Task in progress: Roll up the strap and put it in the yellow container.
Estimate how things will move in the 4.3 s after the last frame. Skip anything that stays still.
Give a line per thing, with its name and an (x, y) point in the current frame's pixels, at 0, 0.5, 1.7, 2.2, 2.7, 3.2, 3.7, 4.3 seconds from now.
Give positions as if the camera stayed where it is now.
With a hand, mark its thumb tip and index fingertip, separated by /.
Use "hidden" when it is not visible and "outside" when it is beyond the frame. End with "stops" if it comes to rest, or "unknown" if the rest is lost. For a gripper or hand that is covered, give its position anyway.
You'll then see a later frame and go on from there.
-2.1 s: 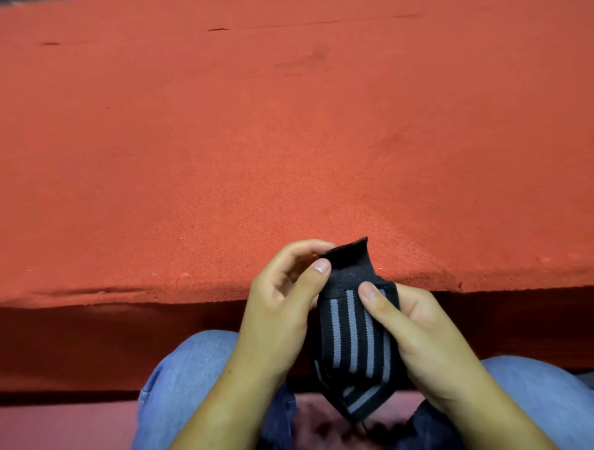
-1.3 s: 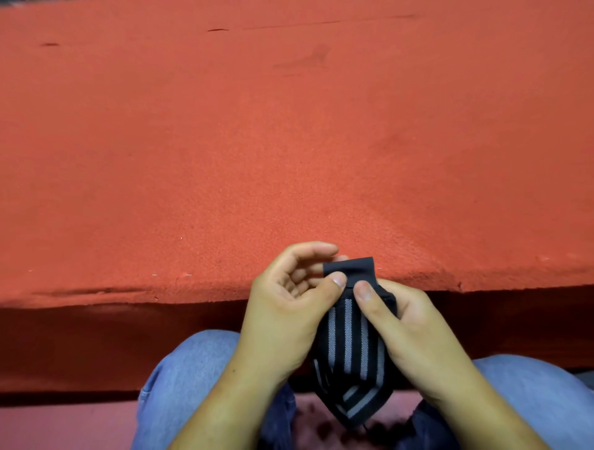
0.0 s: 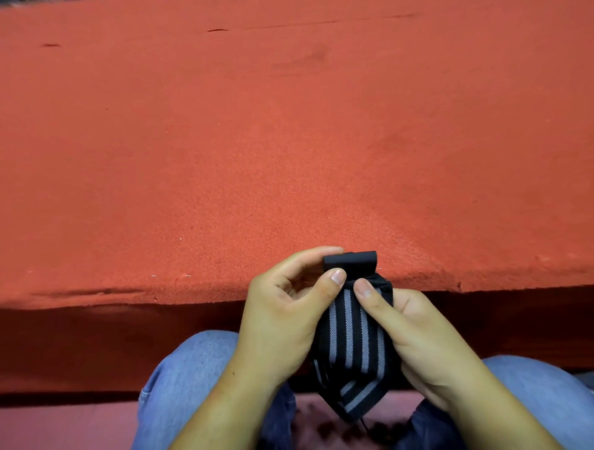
black and gray striped strap: (354, 334) (359, 327) (365, 322) (360, 326) (389, 308) (409, 319) (437, 357) (436, 384)
left hand: (338, 276)/(342, 256) (341, 275)/(347, 254) (342, 286)/(360, 282) (361, 273)/(356, 280) (352, 274)/(367, 287) (326, 350)/(355, 330) (351, 361)/(351, 341) (370, 398)/(360, 400)
right hand: (358, 282)/(335, 308) (367, 277)/(337, 294) (375, 273)/(344, 270) (359, 282)/(346, 273) (420, 263)/(393, 250) (437, 253)/(411, 250) (442, 299)/(428, 309) (427, 318)/(433, 332)

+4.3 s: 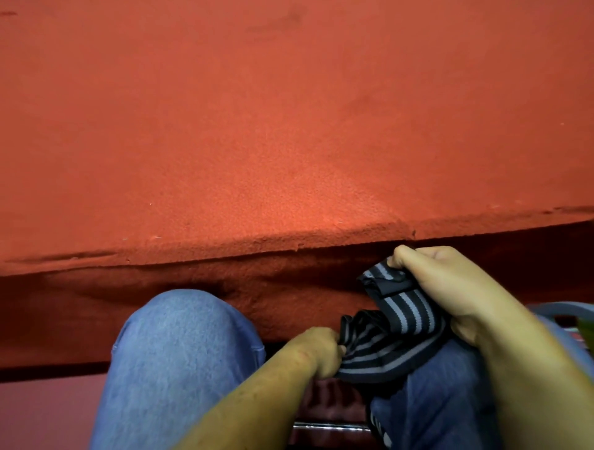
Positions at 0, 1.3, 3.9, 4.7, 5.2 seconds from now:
black and gray striped strap: (397, 325) (402, 316) (418, 283) (366, 286) (339, 295)
left hand: (343, 345)/(336, 348) (303, 359)/(311, 329) (373, 346)/(358, 326) (328, 226)/(331, 193) (332, 258)/(334, 244)
right hand: (383, 262)/(388, 274) (396, 245)/(390, 251) (458, 196)/(429, 207) (379, 221)/(353, 217) (347, 243)/(330, 244)

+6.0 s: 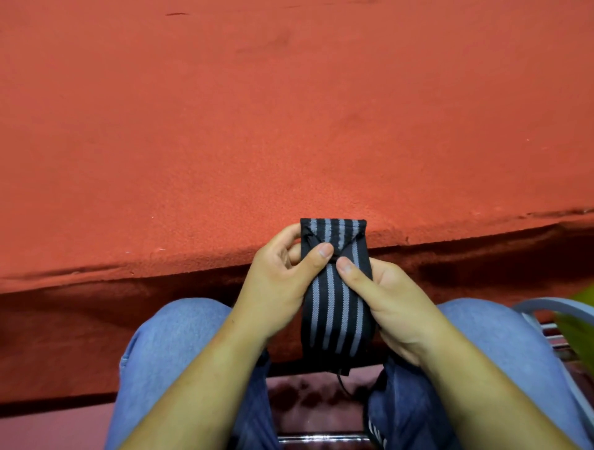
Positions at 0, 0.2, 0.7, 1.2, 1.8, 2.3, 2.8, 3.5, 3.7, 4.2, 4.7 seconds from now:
black and gray striped strap: (335, 292) (332, 292) (339, 292) (343, 288) (347, 286) (341, 303) stops
left hand: (329, 247)/(331, 231) (329, 243)/(328, 231) (330, 247)/(328, 224) (327, 252)/(335, 225) (323, 265)/(347, 238) (338, 249)/(343, 247) (336, 253)/(339, 251) (334, 252)/(338, 247) (332, 251)/(338, 248) (331, 250)/(336, 240) (328, 249)/(326, 223)
right hand: (341, 261)/(322, 265) (338, 258)/(318, 250) (341, 256)/(321, 273) (359, 250)/(330, 253) (356, 248)/(329, 250) (349, 252)/(328, 245) (350, 248)/(328, 249) (348, 251)/(326, 251) (346, 249)/(322, 255) (347, 247)/(312, 265) (360, 235)/(316, 254)

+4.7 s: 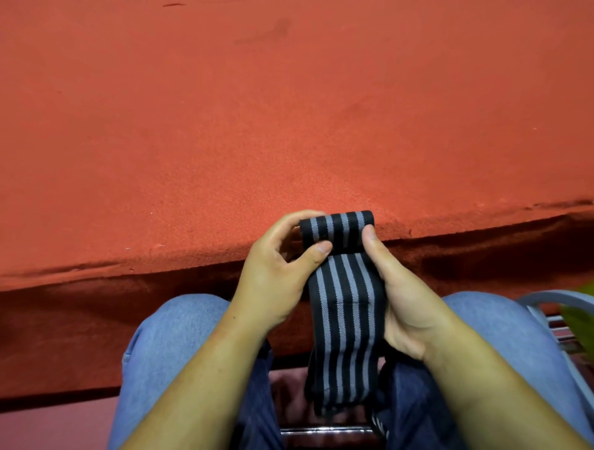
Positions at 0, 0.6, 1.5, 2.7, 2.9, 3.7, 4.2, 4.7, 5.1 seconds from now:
left hand: (328, 244)/(326, 217) (330, 268)/(336, 235) (345, 247)/(334, 216) (340, 253)/(338, 232) (340, 255)/(337, 232) (342, 264)/(343, 234) (356, 260)/(337, 215) (348, 258)/(332, 205) (349, 262)/(335, 213)
right hand: (361, 229)/(316, 249) (357, 239)/(327, 247) (348, 242)/(330, 244) (361, 231)/(317, 254) (363, 229)/(318, 254) (373, 224)/(331, 236) (343, 252)/(343, 233) (344, 234)/(340, 224) (352, 240)/(345, 223)

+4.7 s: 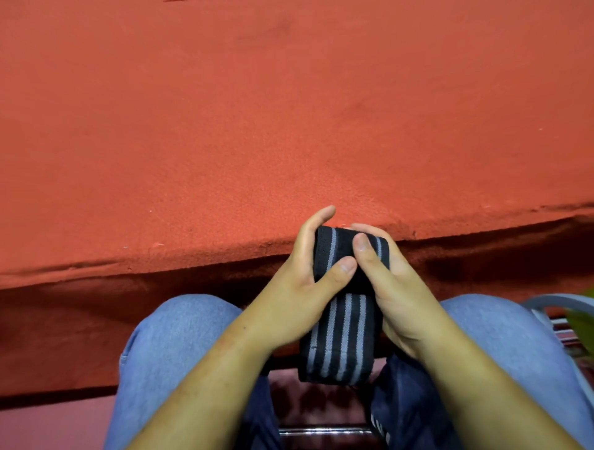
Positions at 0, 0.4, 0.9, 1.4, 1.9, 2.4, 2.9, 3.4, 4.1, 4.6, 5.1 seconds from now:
black and gray striped strap: (347, 297) (348, 299) (352, 293) (349, 284) (349, 283) (357, 277) (353, 271) (351, 271) (350, 272) (344, 271) (347, 276)
left hand: (352, 260)/(335, 205) (353, 264)/(339, 213) (351, 256)/(346, 244) (341, 249)/(337, 235) (340, 245)/(333, 231) (348, 255)/(342, 230) (339, 247)/(334, 218) (332, 254)/(334, 214) (331, 263)/(335, 222) (334, 239)/(321, 208) (344, 249)/(328, 206)
right hand: (348, 235)/(343, 224) (357, 242)/(349, 224) (352, 237)/(353, 242) (366, 230)/(329, 243) (367, 231)/(322, 242) (367, 228)/(340, 237) (370, 226)/(325, 246) (377, 225)/(326, 240) (368, 230)/(330, 235) (363, 256)/(336, 235) (349, 239)/(337, 231)

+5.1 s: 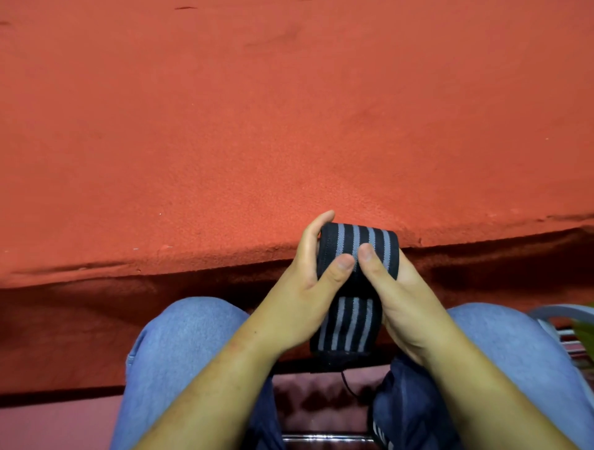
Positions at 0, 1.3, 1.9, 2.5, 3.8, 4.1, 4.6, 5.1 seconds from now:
black and gray striped strap: (354, 283) (356, 284) (361, 279) (363, 276) (383, 248) (371, 251) (364, 251) (350, 259)
left hand: (351, 255)/(335, 212) (352, 255)/(340, 221) (352, 267)/(346, 224) (342, 282)/(350, 238) (366, 287)/(367, 277) (358, 274)/(355, 263) (352, 261)/(343, 258) (341, 253)/(330, 230)
right hand: (356, 246)/(343, 238) (368, 244)/(339, 243) (380, 235)/(342, 239) (367, 236)/(350, 236) (381, 234)/(385, 214) (367, 245)/(369, 219) (383, 237)/(363, 221) (346, 258)/(351, 232)

